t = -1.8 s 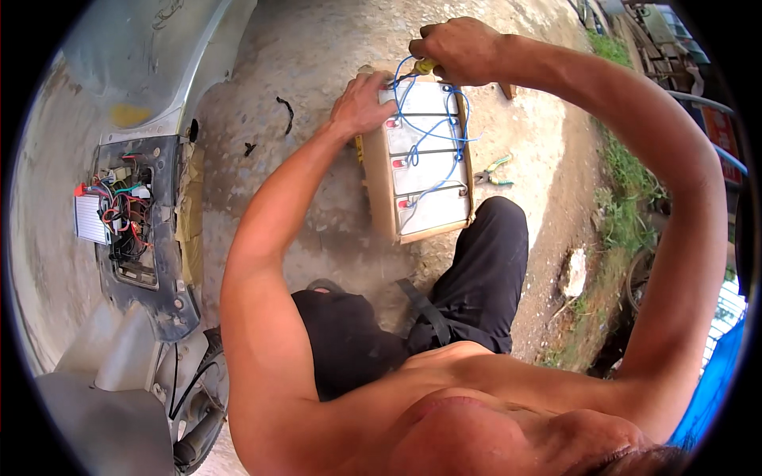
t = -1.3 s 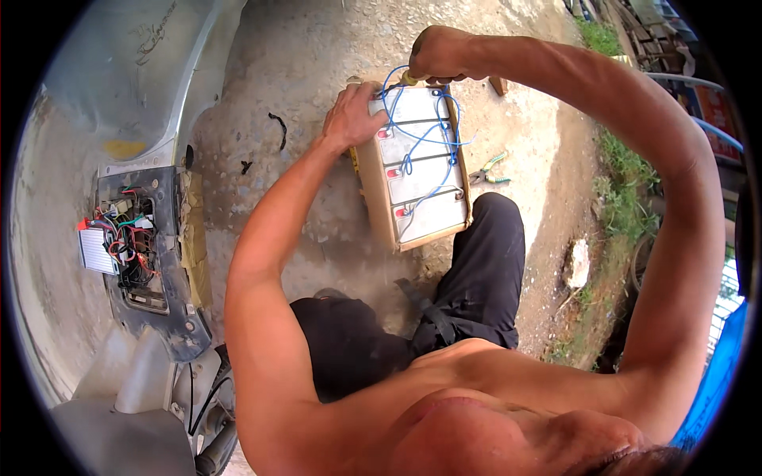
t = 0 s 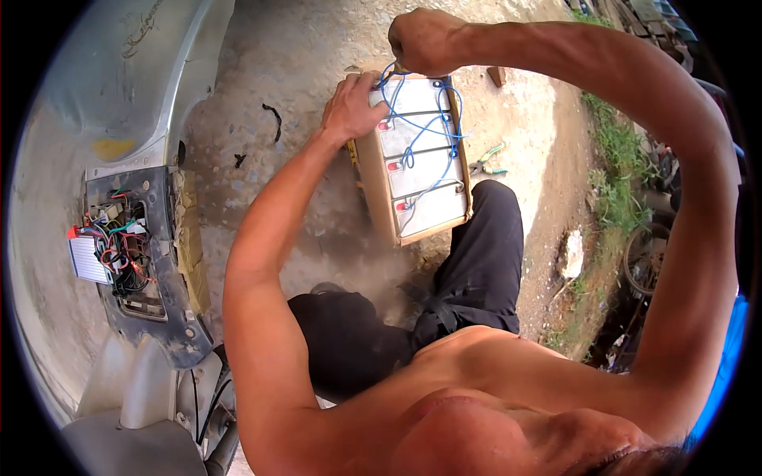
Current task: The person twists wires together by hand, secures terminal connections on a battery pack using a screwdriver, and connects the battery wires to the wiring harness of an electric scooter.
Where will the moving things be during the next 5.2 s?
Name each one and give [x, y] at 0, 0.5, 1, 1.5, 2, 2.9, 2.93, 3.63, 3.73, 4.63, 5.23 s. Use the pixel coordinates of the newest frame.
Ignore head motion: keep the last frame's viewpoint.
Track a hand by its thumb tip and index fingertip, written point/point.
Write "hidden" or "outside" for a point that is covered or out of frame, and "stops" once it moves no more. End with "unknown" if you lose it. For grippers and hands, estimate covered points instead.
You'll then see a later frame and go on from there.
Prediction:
yellow-handled screwdriver: [399, 67] [408, 64] [498, 106] [484, 195] stops
grey battery lead wire: hidden hidden [443, 218] [443, 218] [424, 242] [517, 152] [519, 152] [559, 205] [558, 205] [563, 204] [568, 206]
left hand: [382, 101]/[375, 75] [383, 101]/[372, 72] [416, 87]/[419, 69] [417, 140]/[416, 130] [407, 129]/[405, 118] [457, 67]/[451, 53] [459, 64]/[454, 53] [539, 117]/[538, 111] [538, 114]/[537, 106] [541, 111]/[537, 102] [545, 131]/[544, 117]
right hand: [411, 61]/[413, 58] [411, 60]/[417, 55] [501, 109]/[498, 108] [468, 161]/[465, 151] [415, 231]/[414, 226] [497, 127]/[488, 117] [497, 127]/[488, 117] [535, 128]/[522, 120] [532, 129]/[522, 123] [541, 130]/[527, 122] [541, 128]/[527, 117]

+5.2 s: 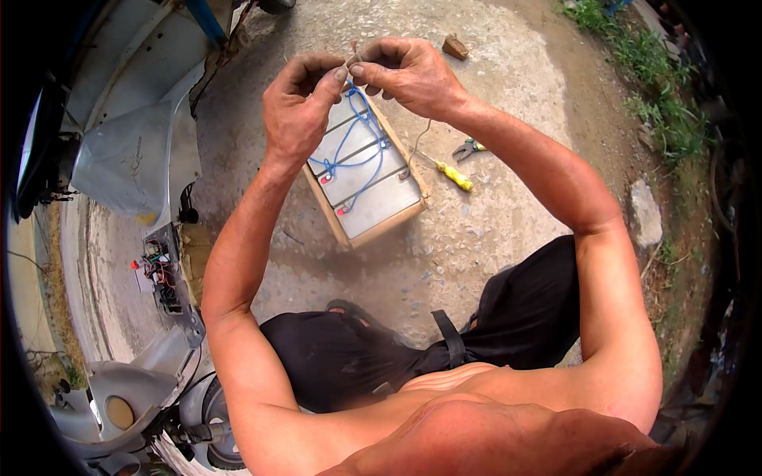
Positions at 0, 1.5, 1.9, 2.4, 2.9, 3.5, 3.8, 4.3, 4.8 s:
grey battery lead wire: [429, 123] [426, 127] [425, 132] [444, 109] [447, 105] [446, 111] [446, 114] stops
blue battery lead wire: [300, 94] [300, 94] [300, 94] [300, 94] [300, 94] [324, 89] [324, 95] [336, 88] [336, 86]
left hand: [342, 73]/[341, 62] [329, 73]/[331, 56] [335, 74]/[338, 61] [354, 136]/[351, 130] [347, 155]/[345, 149] [319, 82]/[327, 74] [323, 79]/[332, 70] [333, 83]/[339, 78] [334, 81]/[340, 76]
right hand: [356, 71]/[355, 72] [350, 85]/[353, 89] [349, 97]/[354, 104] [374, 48]/[378, 58] [383, 41]/[384, 51] [374, 50]/[378, 58] [367, 62]/[371, 67] [364, 70]/[366, 71] [364, 73]/[364, 71]

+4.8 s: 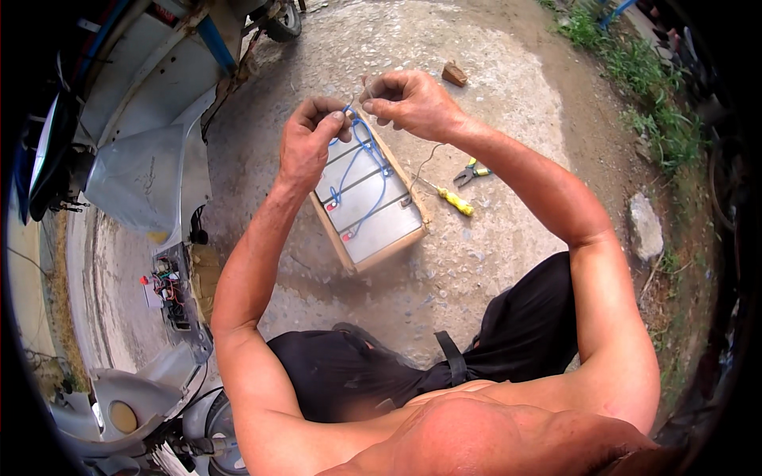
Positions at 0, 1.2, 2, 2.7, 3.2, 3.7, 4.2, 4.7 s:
grey battery lead wire: [439, 145] hidden [438, 145] [421, 133] [390, 151] [265, 167] [252, 154] [323, 165]
blue battery lead wire: [341, 118] [341, 114] [341, 115] [287, 160] [279, 159] [240, 198] [224, 177] [221, 199]
left hand: [339, 114]/[343, 109] [336, 112]/[340, 108] [339, 114]/[344, 108] [275, 118]/[280, 110] [268, 159]/[262, 147] [228, 184]/[231, 180] [201, 177]/[209, 177] [195, 189]/[205, 204]

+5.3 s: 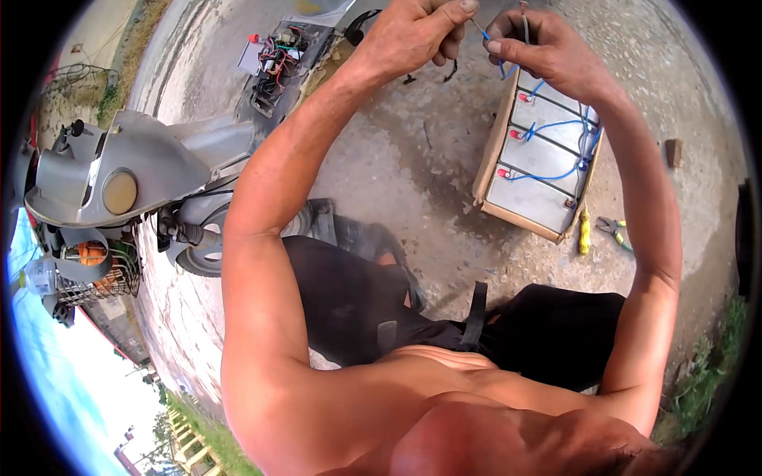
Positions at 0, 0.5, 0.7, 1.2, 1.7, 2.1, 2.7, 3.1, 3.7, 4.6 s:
grey battery lead wire: [581, 113] [547, 115] [543, 113] [544, 112] [540, 113] [535, 109] [575, 116] [560, 122] [502, 215] [502, 215]
blue battery lead wire: [497, 57] [433, 75] [424, 81] [419, 78] [417, 78] [431, 76] [484, 52] [471, 68] [316, 74] [316, 74]
scooter wiring harness wires: [275, 65] [275, 65] [275, 65] [263, 75] [262, 81] [261, 78] [266, 72] stops
left hand: [460, 14]/[449, 27] [255, 59]/[254, 72] [275, 66]/[271, 80] [258, 84]/[262, 85] [251, 97]/[254, 93] [243, 91]/[245, 92] [329, 63]/[332, 49] [452, 59]/[454, 50] [429, 96]/[431, 106] [536, 59]/[536, 72]
right hand: [485, 47]/[495, 52] [435, 67]/[446, 65] [431, 76]/[440, 73] [430, 73]/[439, 70] [427, 71]/[435, 69] [421, 68]/[429, 64] [475, 31]/[473, 31] [458, 51]/[457, 46] [598, 112]/[591, 112] [589, 180]/[575, 183]

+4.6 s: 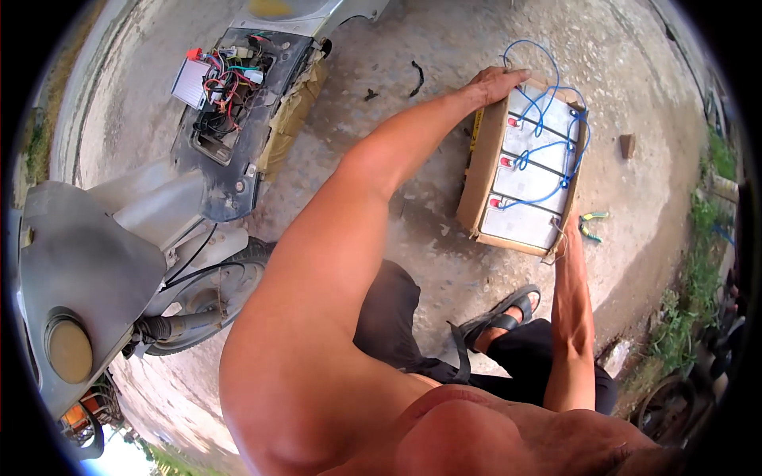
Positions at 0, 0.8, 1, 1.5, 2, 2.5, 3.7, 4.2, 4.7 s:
cardboard box of batteries: [527, 167] [443, 157] [429, 165] [421, 162] [425, 171] stops
blue battery lead wire: [536, 45] [536, 45] [536, 45] [536, 45] [412, 52] [356, 36] [313, 53] [481, 77] [473, 80]
left hand: [528, 77]/[518, 87] [355, 119]/[367, 133] [340, 136]/[354, 149] [401, 61]/[392, 75] [362, 111]/[377, 95] [206, 88]/[198, 94] [217, 118]/[215, 114] [211, 116]/[210, 114] [215, 109]/[213, 107]
right hand: [562, 188]/[547, 190] [490, 120]/[476, 124] [470, 117]/[454, 123] [484, 168]/[468, 163] [426, 45]/[416, 28] [365, 53]/[363, 49] [316, 58]/[306, 58] unknown

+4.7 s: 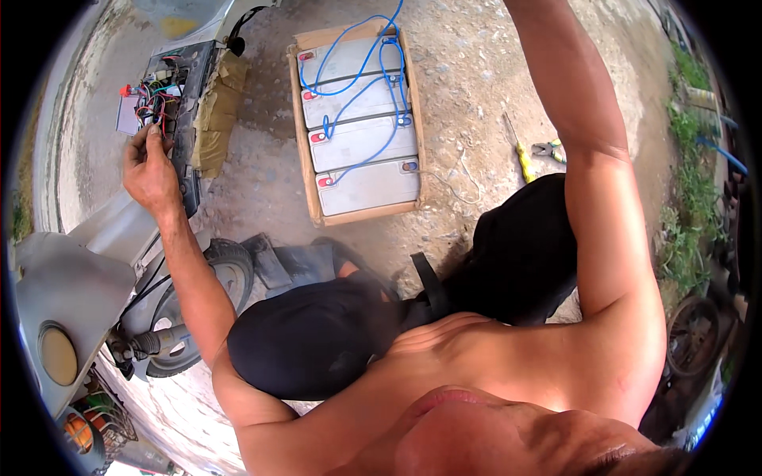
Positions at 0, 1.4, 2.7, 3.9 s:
grey battery lead wire: [458, 190] [451, 92] [302, 125] [292, 123]
blue battery lead wire: [387, 26] [360, 25] stops
left hand: [154, 125]/[154, 125] [136, 126]/[139, 125] [169, 112]/[174, 108] [176, 111]/[173, 109]
right hand: outside [510, 54]/[478, 42] [202, 102]/[200, 96] [191, 114]/[190, 105]

